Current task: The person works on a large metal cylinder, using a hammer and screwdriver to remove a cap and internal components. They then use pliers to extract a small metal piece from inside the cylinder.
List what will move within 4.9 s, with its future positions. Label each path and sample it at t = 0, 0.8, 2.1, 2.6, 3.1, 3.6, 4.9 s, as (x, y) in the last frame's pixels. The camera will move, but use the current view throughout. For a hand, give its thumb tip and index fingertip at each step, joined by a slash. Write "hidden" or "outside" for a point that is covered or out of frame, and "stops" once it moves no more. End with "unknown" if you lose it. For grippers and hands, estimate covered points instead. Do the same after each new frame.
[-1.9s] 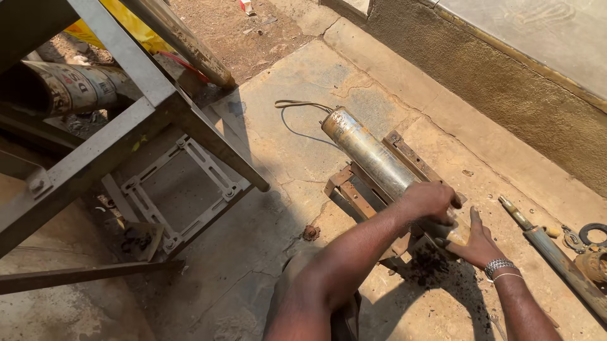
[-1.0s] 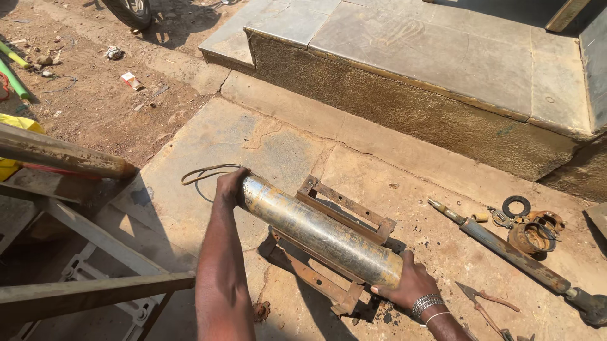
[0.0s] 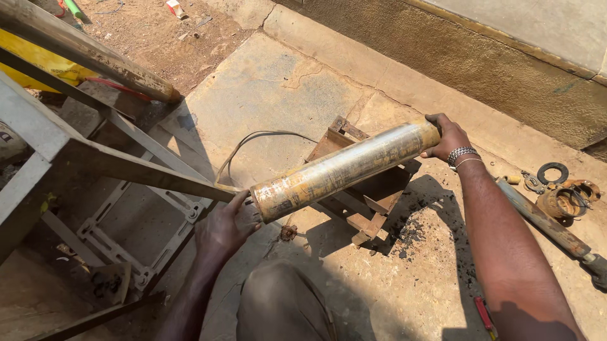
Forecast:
large rusty steel cylinder: (343, 169) (368, 171) (380, 190) (351, 160) (379, 186) (379, 186) (343, 154)
metal-handled club hammer: hidden outside outside outside outside outside (470, 218)
flat dirty power cable: (242, 142) (269, 227) (351, 311) stops
rusty metal cradle stand: (360, 185) (360, 185) (327, 201) (317, 184) (311, 171) (318, 160) (341, 168)
left hand: (263, 220)/(249, 195) (388, 234)/(381, 226) (296, 212)/(273, 217) (287, 188)/(266, 188) (282, 178)/(264, 178) (313, 196)/(286, 193) (402, 209)/(405, 199)
right hand: (421, 162)/(429, 122) (383, 259)/(396, 210) (426, 253)/(444, 234) (386, 223)/(401, 215) (480, 319)/(482, 305) outside (462, 193)/(468, 211)

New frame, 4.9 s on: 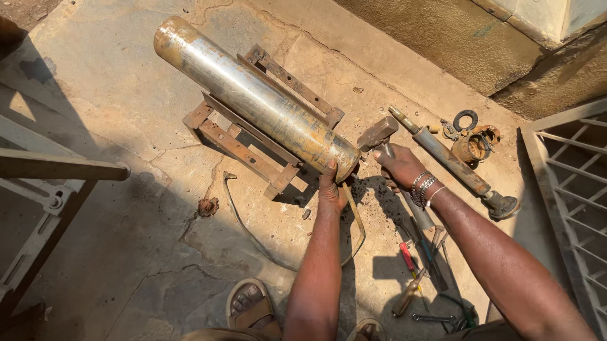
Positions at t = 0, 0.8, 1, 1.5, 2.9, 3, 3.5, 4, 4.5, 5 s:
large rusty steel cylinder: (256, 99) (261, 98) (258, 97) (256, 101) (253, 103) (252, 103) (250, 104) (253, 101) (257, 95) (257, 112)
metal-handled club hammer: (391, 159) (403, 154) (383, 167) (450, 136) (380, 176) (378, 169) (413, 172) (396, 152) (393, 164) (397, 166)
left hand: (331, 160)/(336, 151) (341, 151)/(322, 154) (337, 154)/(330, 152) (331, 155)/(333, 145) (324, 158)/(330, 144) (324, 157)/(337, 148) (326, 158)/(329, 147) (316, 155)/(322, 154) (334, 148)/(309, 160) (332, 173)/(319, 163)
right hand: (387, 138)/(393, 156) (393, 144)/(392, 156) (376, 156)/(381, 168) (440, 126)/(431, 138) (389, 153)/(388, 164) (377, 162)/(376, 174) (437, 156)/(417, 158) (399, 144)/(388, 161) (405, 144)/(397, 156) (389, 170)/(396, 163)

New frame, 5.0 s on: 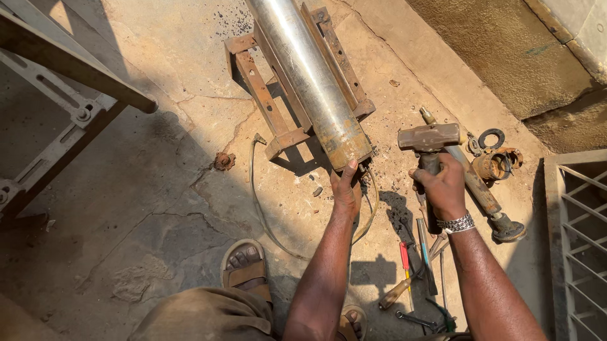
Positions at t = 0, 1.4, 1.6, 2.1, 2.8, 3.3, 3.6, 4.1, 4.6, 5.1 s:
metal-handled club hammer: (430, 161) (409, 166) (400, 165) (395, 170) (436, 176) (414, 156) (413, 157) (425, 160) (420, 165) (403, 170)
left hand: (355, 159)/(341, 149) (349, 161)/(332, 156) (348, 159)/(335, 153) (347, 160)/(324, 170) (367, 158)/(338, 150) (356, 160)/(352, 153) (356, 165)/(355, 157) (350, 171)/(350, 161) (345, 173)/(351, 162) (345, 167)/(351, 161)
right hand: (412, 168)/(421, 162) (393, 166)/(401, 163) (388, 173)/(396, 155) (395, 188)/(401, 170) (422, 166)/(461, 144) (421, 134)/(458, 121) (422, 135)/(443, 125) (413, 151)/(444, 138) (403, 153)/(421, 141) (390, 160)/(409, 146)

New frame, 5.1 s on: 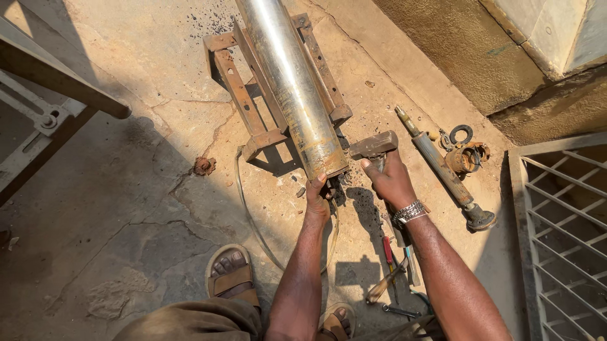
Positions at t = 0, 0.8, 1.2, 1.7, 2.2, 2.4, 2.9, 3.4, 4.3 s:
metal-handled club hammer: (380, 167) (405, 177) (381, 165) (404, 155) (427, 148) (444, 139) (404, 147) (389, 160) (399, 154)
left hand: (325, 166)/(330, 160) (352, 163)/(305, 151) (335, 166)/(331, 154) (338, 165)/(332, 155) (363, 151)/(339, 142) (353, 160)/(351, 147) (344, 161)/(334, 154) (348, 157)/(328, 150) (352, 169)/(328, 150)
right hand: (368, 157)/(385, 143) (403, 161)/(406, 160) (387, 147)/(398, 138) (411, 132)/(418, 134) (416, 135)/(421, 133) (441, 127)/(443, 128) (381, 147)/(395, 128) (370, 158)/(386, 137) (380, 150)/(397, 128)

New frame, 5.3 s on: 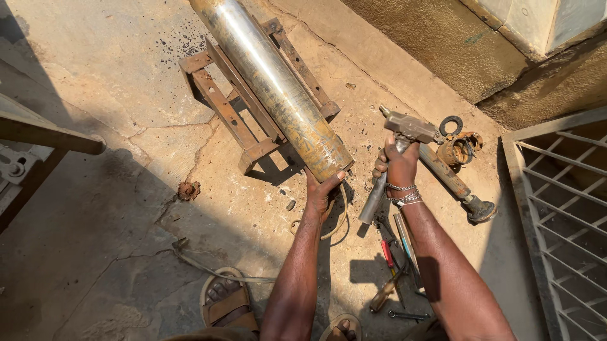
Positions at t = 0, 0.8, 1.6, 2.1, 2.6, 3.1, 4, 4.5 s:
large rusty steel cylinder: (269, 83) (270, 88) (276, 89) (275, 90) (272, 92) (275, 93) (283, 91) (278, 94)
metal-handled club hammer: (398, 150) (405, 147) (407, 166) (410, 140) (416, 136) (392, 154) (411, 158) (420, 144)
left hand: (341, 176)/(314, 158) (338, 180)/(321, 162) (349, 167)/(305, 163) (343, 175)/(324, 159) (340, 177)/(319, 161) (337, 181)/(323, 164) (361, 180)/(308, 176) (341, 178)/(327, 163)
right hand: (399, 137)/(409, 137) (392, 143)/(406, 136) (386, 166)/(394, 149) (399, 135)/(416, 129) (391, 143)/(404, 135) (382, 157)/(393, 136) (394, 159)/(406, 147) (400, 140)/(410, 137)

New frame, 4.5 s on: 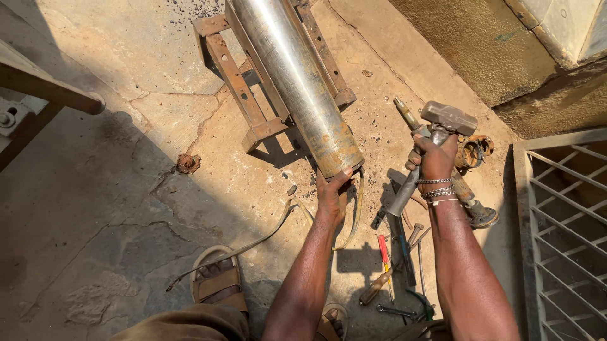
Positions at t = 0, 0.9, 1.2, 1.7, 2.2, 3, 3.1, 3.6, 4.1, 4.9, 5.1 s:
large rusty steel cylinder: (294, 72) (296, 72) (294, 70) (293, 71) (291, 80) (284, 63) (286, 66) (286, 74) (268, 79) (279, 86) (283, 93)
metal-handled club hammer: (434, 142) (405, 157) (397, 163) (405, 174) (400, 233) (406, 230) stops
flat dirty power cable: (287, 208) (287, 208) (287, 208) (287, 208) (287, 208) (380, 258) (468, 260) (456, 203) stops
left hand: (350, 167)/(335, 151) (347, 174)/(333, 154) (346, 174)/(334, 156) (342, 177)/(333, 156) (332, 182)/(331, 160) (358, 141)/(344, 127) (362, 149)/(343, 127) (305, 172)/(349, 137) (289, 185)/(339, 152) (303, 196)/(335, 163) (301, 193)/(337, 161)
right hand: (414, 136)/(425, 133) (399, 152)/(414, 144) (388, 164)/(406, 131) (388, 187)/(400, 163) (385, 230)/(390, 209) (373, 232)/(373, 226) (442, 219)/(448, 214) (324, 189)/(376, 153) (295, 191)/(326, 171) (321, 249)/(332, 240) (339, 287)/(358, 285)

